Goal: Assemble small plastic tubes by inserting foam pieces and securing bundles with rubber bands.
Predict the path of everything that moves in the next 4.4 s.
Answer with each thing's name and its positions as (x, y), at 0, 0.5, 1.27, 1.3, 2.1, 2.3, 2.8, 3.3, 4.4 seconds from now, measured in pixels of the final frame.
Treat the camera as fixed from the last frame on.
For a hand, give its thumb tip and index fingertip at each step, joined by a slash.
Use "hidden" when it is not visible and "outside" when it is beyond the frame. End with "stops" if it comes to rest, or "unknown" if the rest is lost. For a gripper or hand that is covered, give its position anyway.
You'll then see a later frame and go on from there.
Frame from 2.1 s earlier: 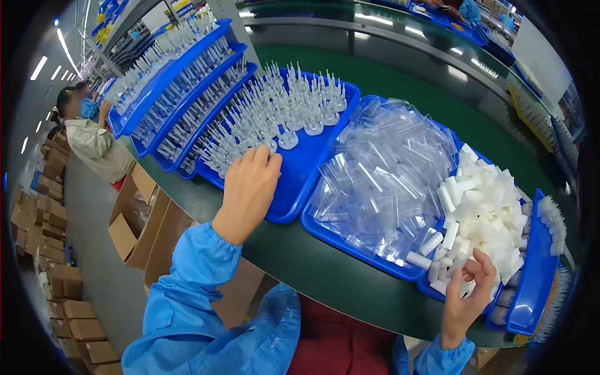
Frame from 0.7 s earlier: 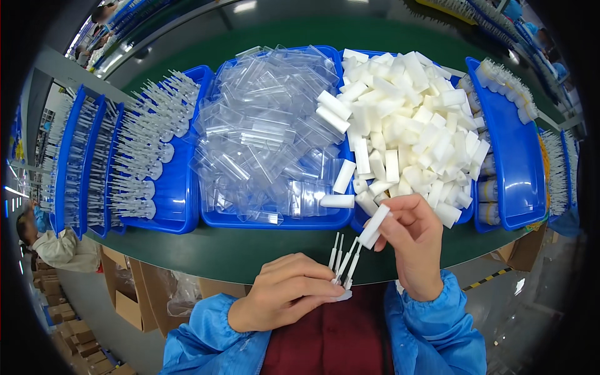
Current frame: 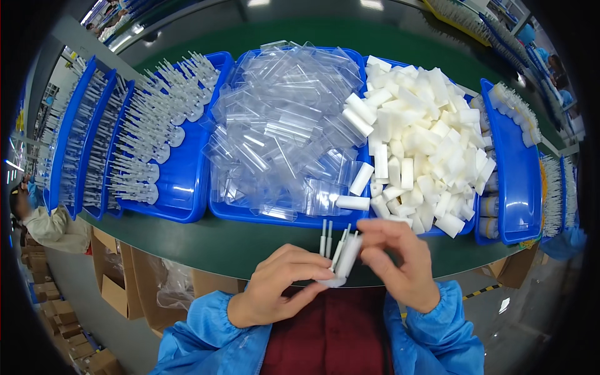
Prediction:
white pronged plastic base: (334, 261) (331, 256) (350, 274) (351, 276) (342, 265) (335, 264) (325, 259) (350, 274) (347, 273)
white foam piece: (349, 255) (351, 220) (380, 206) (380, 206) (380, 206) (380, 206) hidden hidden hidden
white foam piece: hidden hidden (407, 221) (402, 225) (355, 274) (351, 265) (337, 256) (368, 272) (355, 286)
white foam piece: (352, 202) (352, 202) (352, 202) (352, 202) (352, 202) (352, 202) (363, 220) (374, 240) (349, 283)
left hand: (328, 285)/(330, 271) (323, 275)/(327, 270) (336, 295)/(346, 285) (336, 298)/(346, 288) (330, 284)/(335, 277) (324, 286)/(326, 279) (314, 278)/(320, 269) (330, 299)/(352, 287) (337, 291)/(344, 275)
right hand: (363, 253)/(362, 227) (372, 217)/(361, 201) (409, 225)/(399, 204) (410, 221)/(398, 199) (372, 265)/(357, 248) (379, 252)/(365, 223) (370, 230)/(356, 208) (387, 231)/(371, 215) (366, 277)/(357, 267)

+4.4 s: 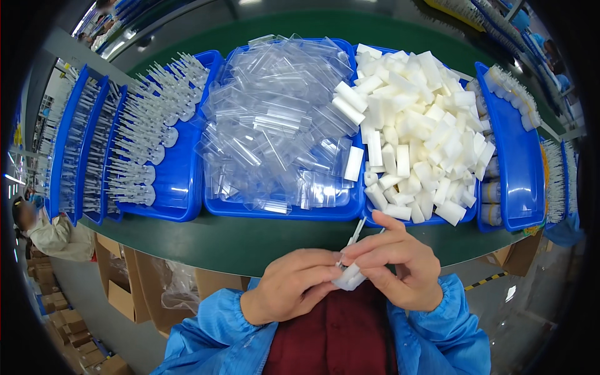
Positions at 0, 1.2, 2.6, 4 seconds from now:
white pronged plastic base: (345, 265) (350, 267) (337, 251) (340, 262)
white foam piece: (354, 278) (367, 262) (350, 245) (354, 257)
white foam piece: (346, 276) (354, 256) (342, 240) (346, 251)
white foam piece: hidden (368, 217) (330, 237) (333, 247)
white foam piece: (353, 163) (353, 163) (358, 155) (342, 252)
left hand: (336, 285)/(342, 268) (333, 295)/(357, 281) (323, 272)/(341, 263) (323, 283)/(334, 271)
right hand: (363, 270)/(353, 260) (382, 213)/(378, 192) (360, 166)/(363, 136) (361, 250)/(359, 226)

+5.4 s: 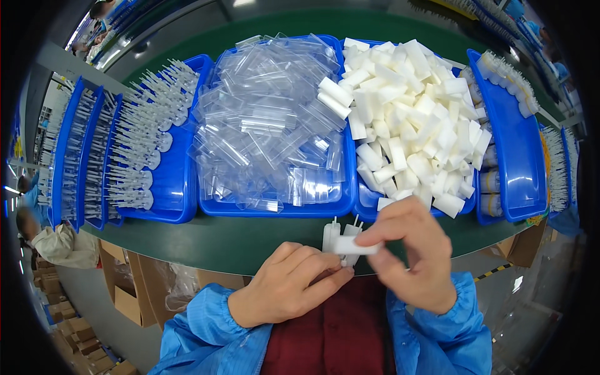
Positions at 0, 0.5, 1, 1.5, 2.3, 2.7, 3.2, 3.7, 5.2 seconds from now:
white pronged plastic base: (341, 257) (351, 262) (351, 256) (349, 252) (351, 252) (350, 258) (314, 252) (320, 241) (334, 241)
white foam piece: (352, 234) (372, 254) (370, 250) (364, 247) (364, 252) (367, 252) (326, 256) (332, 252) (348, 254)
white foam piece: (336, 234) (342, 245) (343, 237) (340, 234) (341, 234) hidden hidden hidden hidden
white foam piece: (356, 246) (365, 241) (363, 232) (357, 227) (356, 242) (351, 243) hidden hidden hidden
clear plastic tube: hidden hidden hidden hidden hidden hidden hidden (341, 168) (378, 235)
left hand: (330, 284)/(346, 270) (332, 290)/(352, 276) (335, 283)/(357, 271) (333, 275)/(355, 268) (330, 276)/(351, 264) (336, 269)/(332, 234) (303, 259)/(306, 236) (316, 256)/(319, 233) (341, 251)/(344, 232)
right hand: (373, 251)/(363, 238) (377, 229)/(373, 218) (376, 212)/(368, 204) (372, 209)/(361, 195) (376, 236)/(359, 227) (355, 263)/(360, 242) (317, 172)/(298, 152) (350, 195)/(348, 166) (356, 234)/(367, 222)

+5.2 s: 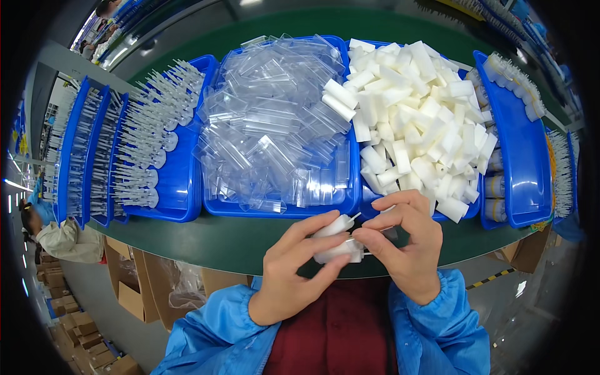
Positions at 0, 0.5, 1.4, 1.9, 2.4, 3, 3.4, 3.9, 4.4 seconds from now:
white pronged plastic base: (336, 243) (335, 245) (331, 253) (315, 246) (320, 241) (327, 235) (335, 242) (337, 243) (330, 229)
white foam piece: (349, 257) (348, 260) (346, 263) (330, 253) (336, 247) hidden hidden hidden hidden
clear plastic tube: (380, 238) (373, 244) (348, 262) (330, 253) (336, 247) (345, 245) (352, 254) (354, 255) hidden
clear plastic tube: hidden hidden hidden (335, 169) (363, 199) (364, 226) (366, 234) (368, 241) (355, 220)
left hand: (342, 253)/(346, 234) (337, 256)/(340, 231) (322, 277)/(318, 246) (313, 263)/(316, 238) (319, 258)/(319, 231) (327, 251)/(328, 227) (334, 260)/(337, 240) (337, 259)/(339, 243) (342, 268)/(332, 219)
right hand: (357, 237)/(369, 225) (353, 243)/(363, 232) (351, 275)/(359, 241) (358, 190)/(339, 173) (377, 197)/(376, 157) (371, 231)/(378, 200) (368, 239)/(374, 214) (373, 242)/(378, 216) (348, 253)/(373, 194)

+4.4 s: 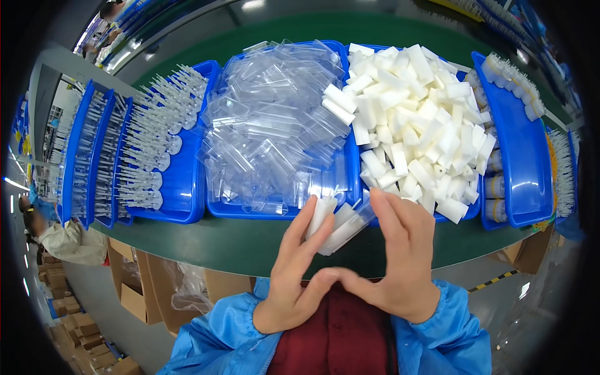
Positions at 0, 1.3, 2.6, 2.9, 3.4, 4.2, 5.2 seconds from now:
white pronged plastic base: (330, 230) (305, 242) (333, 240) (330, 243) (332, 234) (346, 252) (322, 240)
clear plastic tube: (354, 221) (315, 244) hidden hidden hidden hidden hidden
clear plastic tube: hidden (321, 177) (365, 240) (358, 251) (347, 225) (356, 247) hidden
left hand: (342, 269)/(332, 221) (304, 263)/(301, 237) (332, 254)/(334, 235) (336, 255)/(339, 242) (330, 248)/(330, 223) (332, 262)/(334, 230) (323, 266)/(303, 215)
right hand: (348, 254)/(372, 196) (323, 191)/(315, 162) (361, 246)/(373, 222) (353, 262)/(368, 247) (349, 250)/(362, 197) (342, 270)/(356, 227) (331, 180)/(336, 127)

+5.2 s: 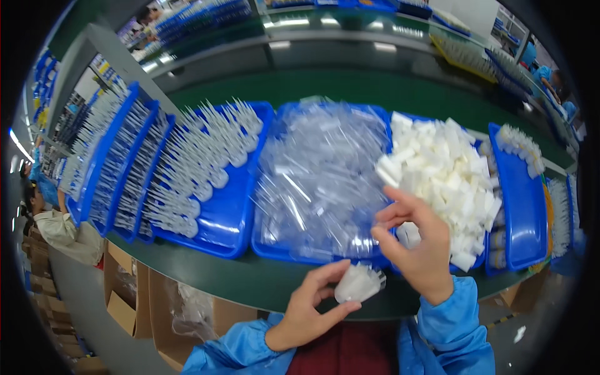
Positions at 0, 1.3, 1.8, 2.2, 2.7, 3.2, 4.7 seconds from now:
white pronged plastic base: (357, 284) (369, 285) (365, 284) (370, 286) (367, 285) (367, 285) (377, 285)
clear plastic tube: (401, 233) hidden hidden (435, 277) (402, 272) (387, 283) (376, 274)
left hand: (356, 306)/(343, 262) (369, 304)/(365, 281) (368, 303)/(370, 285) (369, 303)/(371, 282) (367, 301)/(370, 280) (365, 301)/(368, 280) (368, 302)/(367, 268)
right hand: (376, 234)/(387, 191) (377, 301)/(388, 284) (374, 302)/(384, 287) (452, 248)/(432, 258) (412, 262)/(405, 249) (397, 279)/(408, 265) (373, 298)/(390, 267)

